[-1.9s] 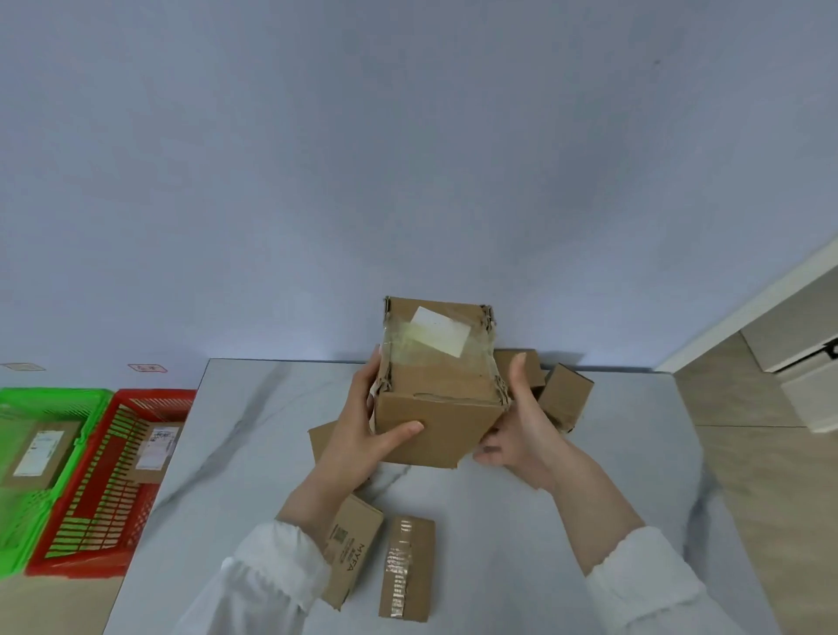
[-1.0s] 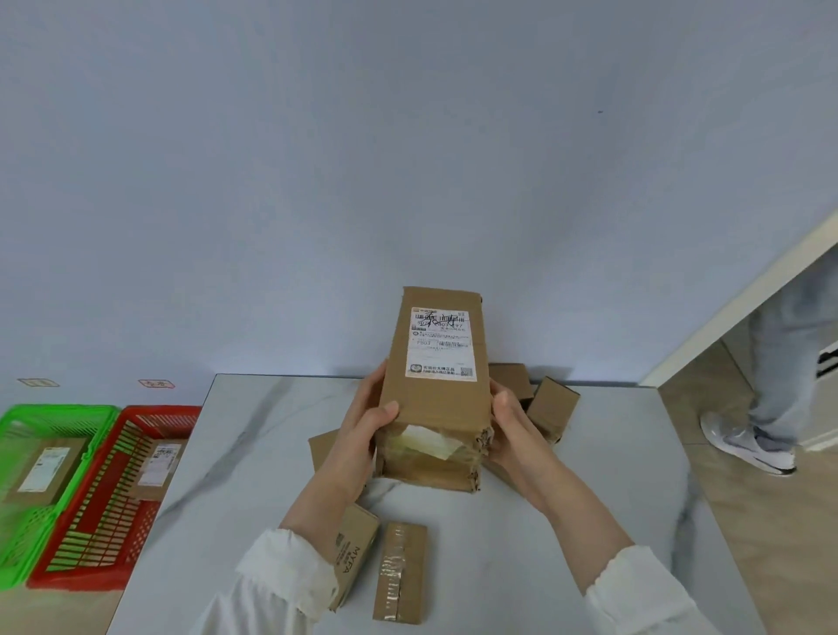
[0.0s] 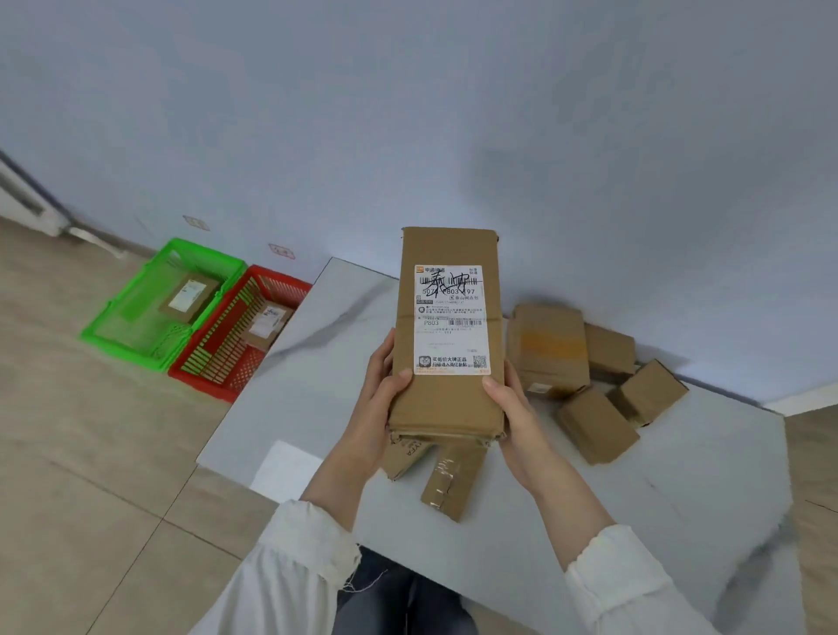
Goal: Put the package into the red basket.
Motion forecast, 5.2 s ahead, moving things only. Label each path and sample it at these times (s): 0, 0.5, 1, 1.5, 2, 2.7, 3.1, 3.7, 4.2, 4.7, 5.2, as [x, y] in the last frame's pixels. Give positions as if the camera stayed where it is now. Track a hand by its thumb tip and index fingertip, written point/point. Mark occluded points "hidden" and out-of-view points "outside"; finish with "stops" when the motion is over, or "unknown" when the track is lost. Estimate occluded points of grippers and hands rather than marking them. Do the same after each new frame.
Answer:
long cardboard box with white label: [448, 334] [95, 375] outside outside [78, 235] [227, 332] [248, 360] stops
left hand: [412, 371]/[404, 331] [63, 425]/[82, 376] outside outside [52, 205]/[86, 212] [201, 329]/[204, 328] [225, 354]/[225, 350] [233, 357]/[235, 343] [257, 360]/[265, 350] [246, 349]/[257, 340] [176, 314]/[183, 315]
right hand: [475, 381]/[479, 343] [144, 413]/[200, 361] outside/[43, 350] [69, 215]/[122, 218] [149, 237]/[170, 252] [246, 344]/[267, 352] [265, 374]/[280, 380] [268, 375]/[283, 377] [260, 359]/[277, 354] [253, 351]/[269, 348] [186, 317]/[188, 310]

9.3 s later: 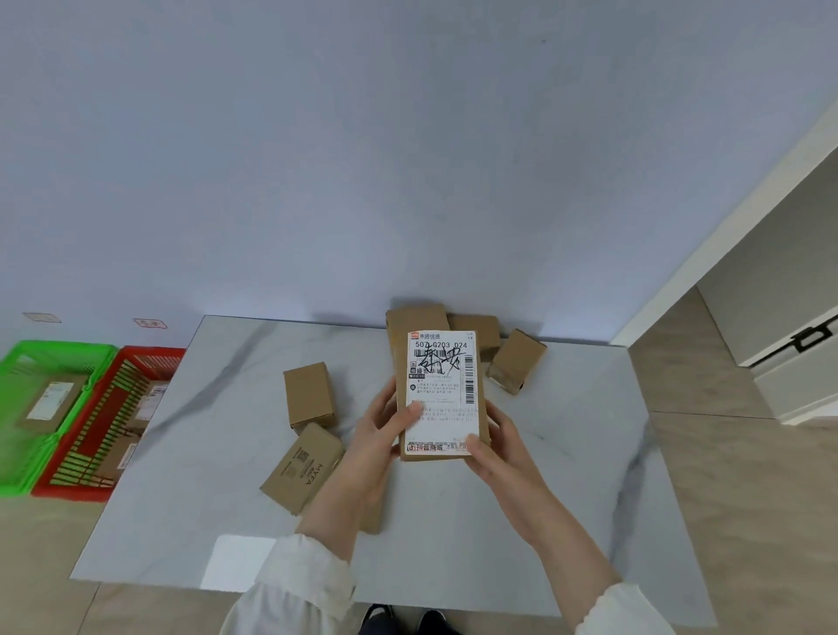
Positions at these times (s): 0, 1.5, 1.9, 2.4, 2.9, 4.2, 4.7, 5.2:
small flat cardboard box with white label: [441, 394] outside outside [31, 365] [148, 392] [140, 385] stops
left hand: [427, 412]/[413, 378] outside outside outside/[9, 376] [130, 399]/[133, 395] [125, 379]/[125, 368] [1, 370]/[22, 371] outside/[24, 410]
right hand: [460, 442]/[468, 398] outside outside [18, 376]/[46, 377] [147, 399]/[164, 394] [133, 370]/[136, 353] [18, 359]/[35, 352] [3, 437]/[37, 434]

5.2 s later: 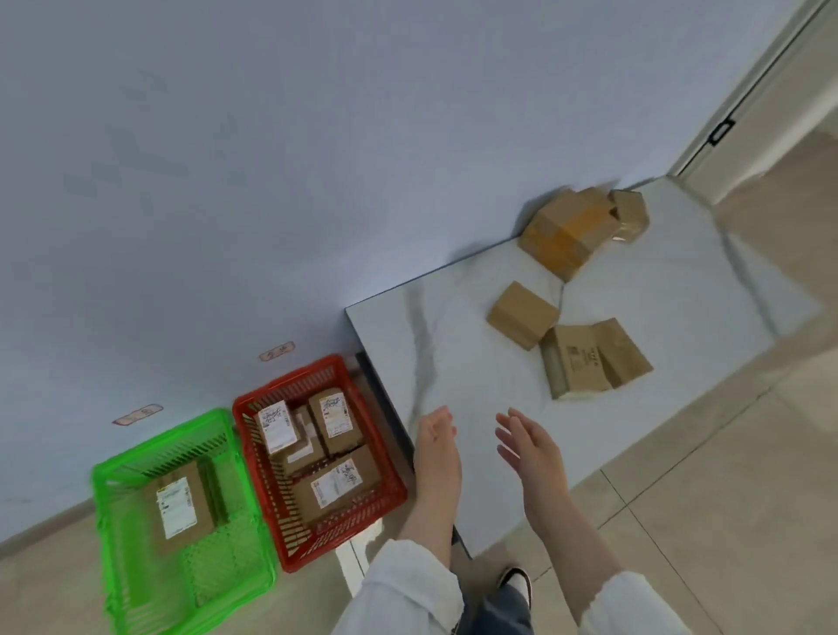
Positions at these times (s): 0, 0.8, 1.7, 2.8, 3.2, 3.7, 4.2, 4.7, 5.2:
small cardboard box with handwritten number on label: [628, 213] [628, 213] [628, 213] [687, 191] [751, 184] [771, 173] [831, 190] [798, 180] [794, 192]
left hand: [444, 413]/[454, 409] [750, 311]/[749, 312] [660, 200]/[646, 208] [680, 157]/[665, 188] [733, 192]/[732, 187] [765, 177]/[766, 176] outside/[821, 174] [821, 178]/[732, 199] [811, 200]/[749, 186]
right hand: [511, 418]/[506, 410] [827, 319]/[805, 317] [699, 196]/[690, 209] [703, 210]/[693, 195] [781, 169]/[757, 188] [796, 199]/[769, 172] [834, 148]/[794, 151] [828, 171]/[804, 161] outside/[812, 182]

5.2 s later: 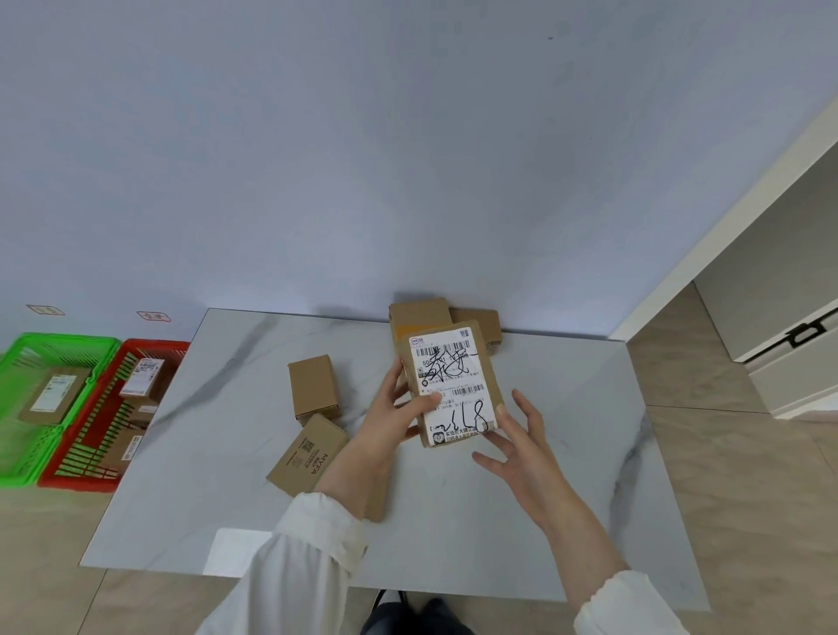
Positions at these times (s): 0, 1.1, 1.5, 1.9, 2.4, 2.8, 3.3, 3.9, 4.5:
small cardboard box with handwritten number on label: [449, 384] [240, 457] outside outside outside outside [88, 341] [186, 379] [179, 376]
left hand: [440, 398]/[409, 351] [218, 503]/[216, 469] outside outside outside outside [75, 355]/[85, 347] [176, 389]/[177, 387] [189, 375]/[196, 362]
right hand: [490, 409]/[503, 387] [284, 470]/[284, 439] outside outside outside outside [91, 358]/[114, 353] [191, 390]/[205, 385] [188, 376]/[200, 359]

